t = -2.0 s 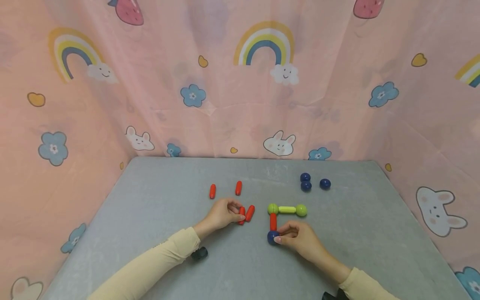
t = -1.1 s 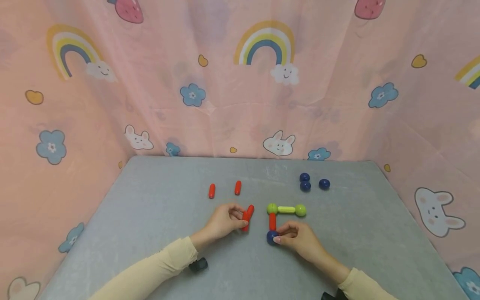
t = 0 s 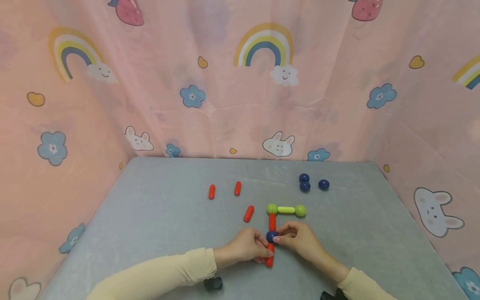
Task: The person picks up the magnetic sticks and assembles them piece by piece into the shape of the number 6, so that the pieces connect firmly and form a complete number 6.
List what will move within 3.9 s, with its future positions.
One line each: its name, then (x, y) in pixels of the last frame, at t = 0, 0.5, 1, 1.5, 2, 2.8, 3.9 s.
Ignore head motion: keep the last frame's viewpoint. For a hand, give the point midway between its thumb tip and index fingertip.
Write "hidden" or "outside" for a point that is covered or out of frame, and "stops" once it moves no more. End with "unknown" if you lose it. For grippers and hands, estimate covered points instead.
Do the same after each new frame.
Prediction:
red magnetic stick: (270, 255) (270, 254) (269, 248) (266, 241) (266, 233) (265, 231) (268, 224)
green, red and blue magnetic assembly: (272, 220) (272, 220) (269, 215) (266, 210) (265, 203) (265, 202) (266, 198)
left hand: (277, 252) (277, 252) (276, 246) (273, 238) (273, 231) (273, 230) (275, 222)
right hand: (280, 234) (280, 234) (277, 228) (274, 222) (274, 214) (287, 205) (312, 183)

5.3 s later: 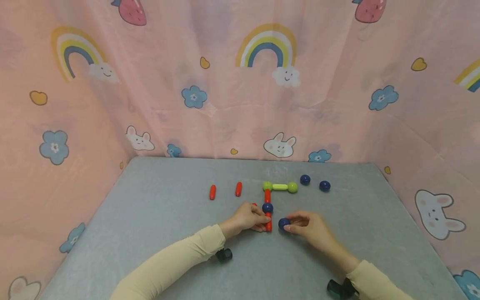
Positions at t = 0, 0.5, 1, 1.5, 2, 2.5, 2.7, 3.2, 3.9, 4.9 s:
dark blue magnetic ball: (284, 224) (273, 239) (272, 241) (271, 240) stops
right hand: (290, 221) (279, 236) (278, 237) (277, 236) (277, 235) (277, 233) (278, 233) (278, 233) (277, 233) (283, 200)

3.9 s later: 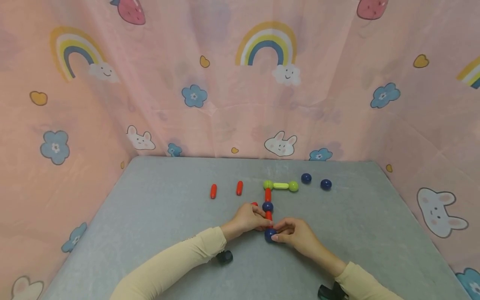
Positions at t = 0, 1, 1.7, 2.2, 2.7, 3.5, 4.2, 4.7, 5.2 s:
left hand: (276, 221) (276, 220) (275, 223) (276, 235) stops
right hand: (278, 231) (284, 199) (267, 178) (256, 175) (245, 178) (246, 185) (246, 185) (246, 186) (249, 189)

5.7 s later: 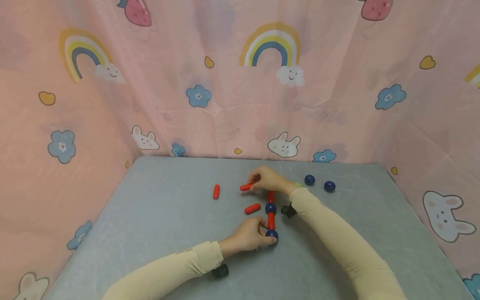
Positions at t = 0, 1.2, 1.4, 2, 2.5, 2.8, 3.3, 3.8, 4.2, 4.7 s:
red magnetic stick: (247, 187) (284, 206) (286, 208) stops
right hand: (256, 187) (293, 207) (295, 209) (293, 209) (293, 210) (293, 209) (291, 202) (272, 198) (261, 199) (258, 207)

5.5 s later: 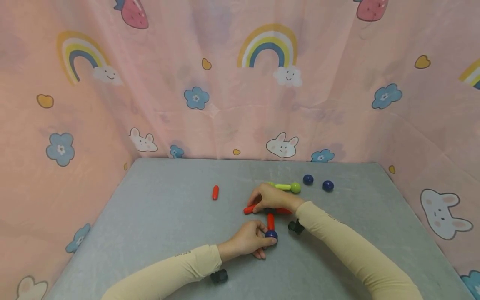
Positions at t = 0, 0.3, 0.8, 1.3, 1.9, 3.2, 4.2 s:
red magnetic stick: (251, 209) (251, 206) (260, 202) (281, 219) (289, 236) stops
right hand: (256, 208) (257, 205) (265, 201) (287, 219) (293, 234) (293, 235) (314, 199)

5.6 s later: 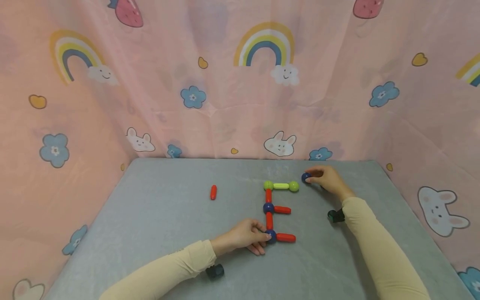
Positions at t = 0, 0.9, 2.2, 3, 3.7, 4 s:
dark blue magnetic ball: (306, 178) (308, 179) (301, 204) (297, 210) stops
left hand: (276, 234) (286, 206) (286, 210) stops
right hand: (312, 174) (314, 177) (306, 201) (303, 205) stops

